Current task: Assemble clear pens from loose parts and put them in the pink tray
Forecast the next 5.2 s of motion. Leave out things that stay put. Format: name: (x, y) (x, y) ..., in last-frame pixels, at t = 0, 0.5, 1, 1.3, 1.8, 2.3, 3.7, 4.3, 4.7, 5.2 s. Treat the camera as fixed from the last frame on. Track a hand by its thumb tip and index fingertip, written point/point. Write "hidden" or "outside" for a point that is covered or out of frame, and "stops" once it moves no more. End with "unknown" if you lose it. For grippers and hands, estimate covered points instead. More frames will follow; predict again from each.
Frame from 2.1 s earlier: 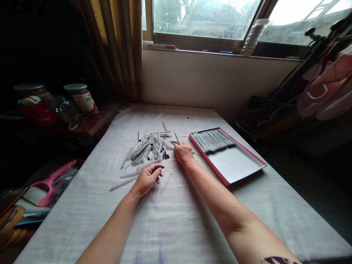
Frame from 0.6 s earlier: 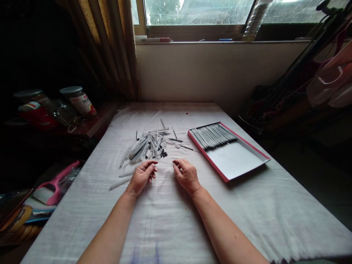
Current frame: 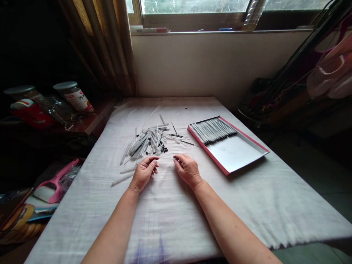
thin black ink refill: (187, 142) (187, 142) (187, 143) (188, 142) (188, 148) (172, 157) hidden hidden hidden hidden
right hand: (176, 161)/(173, 158) (180, 159)/(176, 160) (194, 145)/(190, 145) (190, 150)/(185, 144) (201, 143)/(195, 146) (181, 152)/(176, 153) (176, 150)/(176, 150) (178, 154)/(177, 155) (179, 153)/(178, 158) (178, 156)/(176, 155)

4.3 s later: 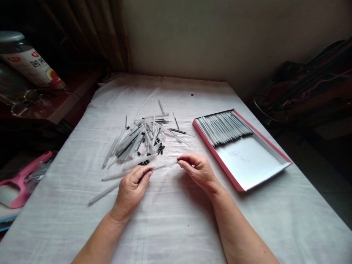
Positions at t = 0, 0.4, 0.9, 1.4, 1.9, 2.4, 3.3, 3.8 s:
clear pen barrel: (164, 165) (165, 166) (165, 166) (164, 166) (166, 167) (166, 165) (183, 162) (190, 162)
black pen tip: (178, 161) (180, 163) (179, 163) (179, 163) (181, 160) (181, 159) (199, 161) (206, 161)
left hand: (149, 173)/(153, 168) (150, 173)/(154, 169) (150, 173)/(153, 168) (150, 173)/(153, 168) (151, 174)/(153, 176) (153, 172)/(153, 172) (173, 167)/(172, 167) (179, 141)/(180, 139)
right hand: (179, 162)/(177, 162) (180, 161)/(178, 165) (179, 165)/(177, 161) (179, 164)/(178, 164) (182, 161)/(180, 158) (182, 160)/(180, 158) (191, 163)/(190, 159) (196, 159)/(196, 161)

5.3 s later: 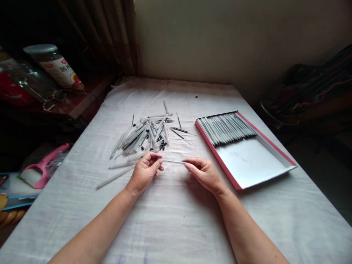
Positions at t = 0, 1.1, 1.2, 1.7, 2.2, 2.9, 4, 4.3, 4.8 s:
clear pen barrel: (175, 162) (220, 124) (218, 125) (212, 128) hidden hidden hidden hidden hidden
clear pen barrel: hidden hidden hidden hidden (165, 135) (165, 153) (161, 154) stops
thin black ink refill: (178, 135) (178, 135) (178, 135) (178, 135) (178, 135) (178, 135) (179, 136) (179, 135) (186, 142)
left hand: (165, 160)/(161, 158) (161, 158)/(160, 152) (161, 159)/(161, 154) (161, 160)/(161, 155) (155, 158)/(157, 155) (153, 155)/(152, 147) (154, 162)/(158, 157) stops
right hand: (185, 165)/(181, 163) (225, 128)/(224, 128) (223, 128)/(223, 129) (218, 132)/(217, 132) (170, 138)/(172, 139) (173, 162)/(172, 162) (190, 146)/(191, 143) (192, 144)/(191, 144) (211, 134)/(210, 137)

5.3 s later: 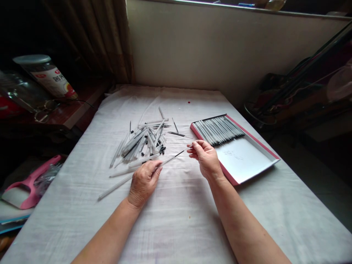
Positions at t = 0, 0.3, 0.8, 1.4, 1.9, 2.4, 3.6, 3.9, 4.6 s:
clear pen barrel: (163, 164) (164, 161) (160, 156) (158, 155) (155, 154) (156, 153) (166, 162) (166, 163) (169, 167)
black pen tip: hidden hidden hidden hidden hidden hidden (176, 157) (177, 160) (179, 164)
left hand: (160, 168)/(162, 163) (159, 168)/(161, 162) (155, 164)/(157, 161) (155, 163)/(156, 160) (151, 159)/(152, 157) (153, 161)/(153, 157) (160, 168)/(162, 163) (160, 169)/(164, 164) (162, 171)/(166, 166)
right hand: (193, 141)/(193, 145) (171, 154)/(171, 156) (174, 142)/(169, 139) (166, 139)/(162, 135) (170, 141)/(166, 140) (167, 148)/(165, 148) (177, 158)/(175, 155) (178, 161)/(174, 158) (179, 160)/(184, 173)

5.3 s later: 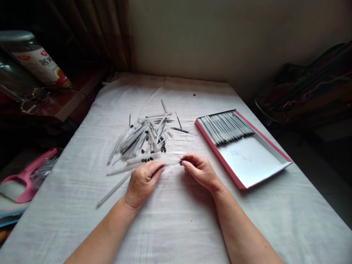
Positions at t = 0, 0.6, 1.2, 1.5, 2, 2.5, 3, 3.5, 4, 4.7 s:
clear pen barrel: (169, 164) (169, 165) (171, 162) (172, 163) (190, 157) (195, 153) (190, 161) (185, 165) (185, 163) (209, 211)
black pen tip: (181, 162) (180, 163) (186, 157) (186, 159) (201, 157) (217, 156) (214, 159) hidden hidden hidden
small black end cap: hidden hidden hidden hidden (168, 151) (186, 186) (187, 219) stops
left hand: (162, 169)/(166, 165) (162, 170)/(165, 164) (163, 168)/(162, 164) (164, 169)/(163, 166) (163, 147)/(160, 146) (165, 149)/(165, 148) (168, 165)/(168, 162) (173, 168)/(171, 165) (172, 166)/(171, 164) (173, 170)/(171, 162)
right hand: (182, 163)/(181, 162) (181, 163)/(179, 163) (187, 157)/(185, 157) (183, 162)/(181, 158) (204, 157)/(203, 155) (211, 153)/(208, 153) (207, 157)/(204, 157) (201, 163)/(196, 162) (199, 159)/(195, 160) (222, 193)/(222, 193)

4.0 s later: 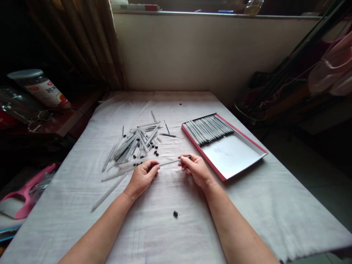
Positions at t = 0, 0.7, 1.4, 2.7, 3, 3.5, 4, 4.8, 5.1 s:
clear pen barrel: (171, 162) (193, 202) (189, 151) hidden hidden hidden hidden hidden hidden
clear pen barrel: hidden hidden hidden (152, 136) (151, 134) (154, 135) (137, 156) (139, 150) (143, 153)
left hand: (160, 167)/(160, 165) (160, 169)/(160, 164) (150, 162)/(149, 158) (149, 161)/(149, 159) (142, 158)/(143, 156) (140, 156)/(144, 155) (142, 157)/(144, 153) (143, 157)/(147, 155) (142, 158)/(148, 153)
right hand: (180, 157)/(180, 159) (203, 184)/(203, 184) (199, 154)/(197, 151) (172, 138)/(168, 135) (154, 143)/(147, 140) (155, 146)/(148, 145) (149, 172)/(141, 172) (167, 132)/(169, 132) (168, 128)/(167, 128)

